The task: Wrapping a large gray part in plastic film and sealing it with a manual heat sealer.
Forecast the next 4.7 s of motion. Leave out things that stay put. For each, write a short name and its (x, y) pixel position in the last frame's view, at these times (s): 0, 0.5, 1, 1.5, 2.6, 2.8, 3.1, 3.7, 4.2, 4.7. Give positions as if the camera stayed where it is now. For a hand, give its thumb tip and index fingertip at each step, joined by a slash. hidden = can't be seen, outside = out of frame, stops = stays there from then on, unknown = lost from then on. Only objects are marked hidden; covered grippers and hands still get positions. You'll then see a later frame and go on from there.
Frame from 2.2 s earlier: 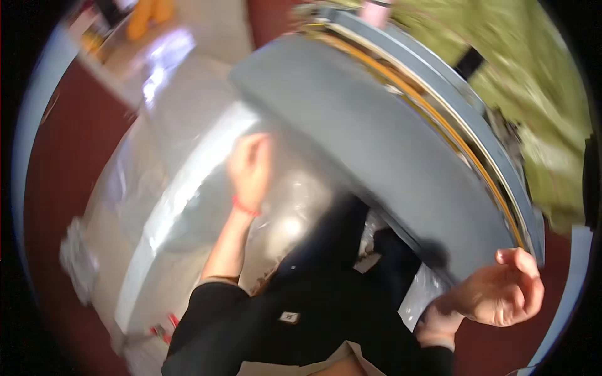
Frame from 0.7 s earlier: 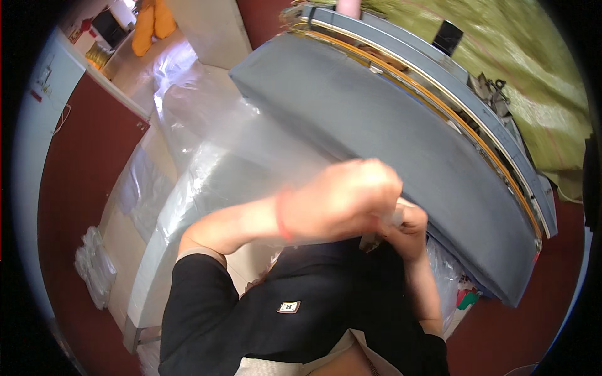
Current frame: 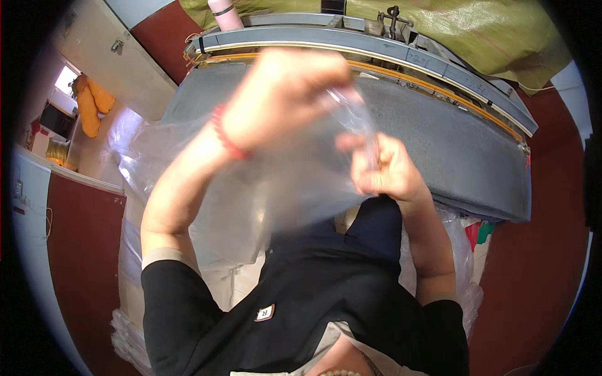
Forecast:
clear plastic film sheet: (263, 183) (326, 209) (305, 135) (355, 126) (319, 128) (290, 170) (209, 197) (199, 211) (171, 177) (305, 147)
left hand: (332, 95)/(340, 85) (246, 185)/(246, 183) (208, 79)/(202, 71) (235, 91)/(231, 80) (154, 109)/(156, 117) (154, 136)/(148, 129) (149, 280)/(144, 281) (147, 327)/(146, 325) (237, 92)/(256, 62) (321, 67)/(315, 61)
right hand: (367, 189)/(343, 144) (558, 240)/(558, 237) (517, 195)/(516, 199) (520, 187)/(519, 180) (499, 164)/(509, 162) (504, 165)/(510, 160) (500, 131)/(508, 124) (494, 125)/(501, 117) (267, 114)/(261, 77) (324, 117)/(320, 81)

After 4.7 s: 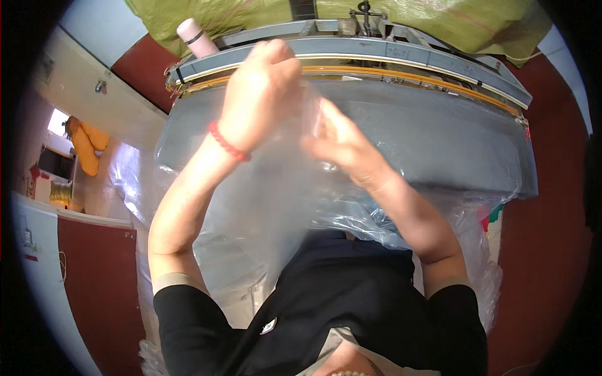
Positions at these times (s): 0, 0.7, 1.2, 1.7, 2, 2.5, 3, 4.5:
clear plastic film sheet: (282, 188) (432, 172) (423, 192) (431, 185) (423, 186) (430, 174) (411, 173) (326, 184)
left hand: (296, 84)/(288, 80) (264, 72)/(263, 76) (304, 111)/(297, 117) (297, 109)/(291, 115) stops
right hand: (305, 141)/(297, 100) (557, 215)/(556, 209) (510, 224)/(507, 228) (521, 213)/(519, 218) (504, 237)/(502, 240) (520, 166)/(523, 177) (514, 173)/(523, 168) (522, 147)/(527, 153)

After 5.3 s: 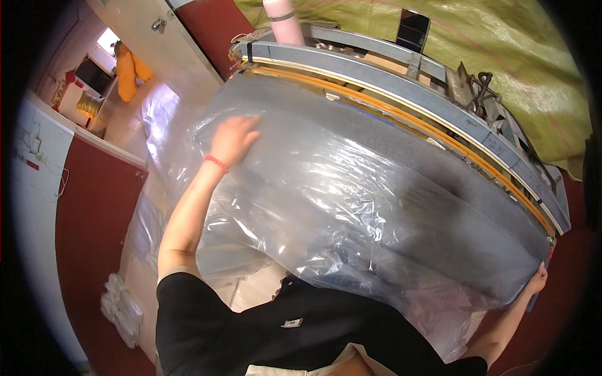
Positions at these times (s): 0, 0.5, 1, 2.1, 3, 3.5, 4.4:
clear plastic film sheet: (329, 207) (338, 216) (425, 222) (408, 213) (307, 226) (360, 256) (439, 264)
left hand: (256, 134)/(256, 120) (271, 119)/(266, 115) (241, 73)/(243, 78) (244, 72)/(247, 73) (246, 151)/(253, 140) (228, 196)/(227, 194) (253, 72)/(249, 70)
right hand: (542, 263)/(541, 269) (551, 307)/(550, 305) (557, 254)/(553, 260) (560, 227)/(551, 227) (320, 146)/(325, 143) (542, 275)/(540, 275) (542, 273)/(541, 279)

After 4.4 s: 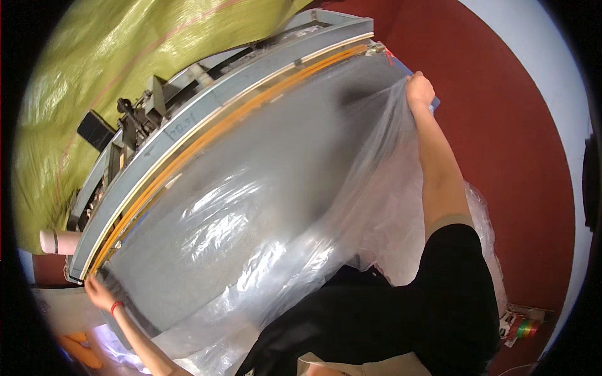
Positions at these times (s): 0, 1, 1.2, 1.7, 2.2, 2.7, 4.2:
clear plastic film sheet: (292, 230) (288, 241) (251, 291) (223, 268) (220, 262) (237, 237) (197, 286)
left hand: (93, 275)/(91, 275) (297, 313)/(306, 310) (177, 357)/(177, 355) (148, 287)/(134, 275) (131, 264)/(127, 262) (94, 267)/(99, 268) (107, 287)/(106, 285)
right hand: (412, 77)/(419, 80) (409, 74)/(414, 76) (414, 75)/(420, 74) (417, 75)/(422, 77) (435, 76)/(433, 76) (417, 51)/(414, 53) (301, 43)/(302, 25)

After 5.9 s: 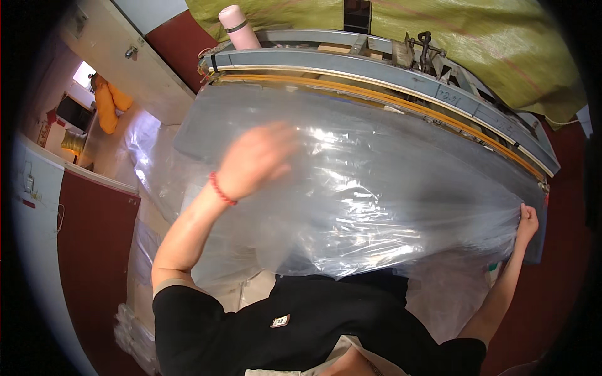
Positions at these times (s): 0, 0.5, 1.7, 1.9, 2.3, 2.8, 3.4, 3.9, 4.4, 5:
clear plastic film sheet: (343, 202) (345, 196) (366, 192) (379, 189) (382, 182) (381, 186) (388, 216) (355, 218) (340, 222) (324, 197)
left hand: (285, 168)/(292, 144) (274, 130)/(269, 112) (282, 92)/(282, 95) (270, 81)/(273, 85) (262, 74)/(260, 80) (247, 77)/(248, 85) (390, 133)/(383, 137) (353, 141)/(352, 136) (351, 144)/(352, 139) (399, 236)/(408, 217)
right hand: (525, 205)/(525, 211) (526, 207)/(526, 213) (542, 217)/(539, 217) (538, 191)/(538, 192) (522, 160)/(522, 165) (527, 166)/(525, 168) (511, 168)/(516, 152) (380, 143)/(378, 144) (365, 139)/(359, 137) (476, 142)/(466, 140)

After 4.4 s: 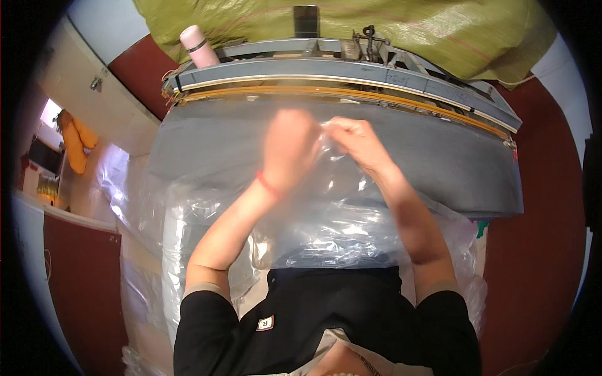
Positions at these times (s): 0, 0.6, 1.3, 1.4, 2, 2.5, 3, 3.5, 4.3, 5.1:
clear plastic film sheet: (320, 207) (301, 191) (292, 187) (285, 172) (309, 187) (311, 191) (312, 195) (363, 176) (358, 169) (300, 188)
left hand: (317, 134)/(317, 129) (377, 213)/(383, 195) (116, 154)/(117, 149) (96, 102)/(88, 100) (212, 130)/(210, 115) (235, 119)/(234, 118) (241, 115)/(237, 100) (204, 94)/(205, 97) (200, 95)/(203, 99) (195, 160)/(189, 151)
right hand: (330, 129)/(324, 129) (433, 116)/(423, 117) (505, 165)/(502, 169) (506, 162)/(505, 168) (523, 192)/(524, 197) (522, 191)/(524, 195) (540, 210)/(537, 207) (526, 159)/(525, 160) (514, 146)/(513, 145) (423, 138)/(428, 141)

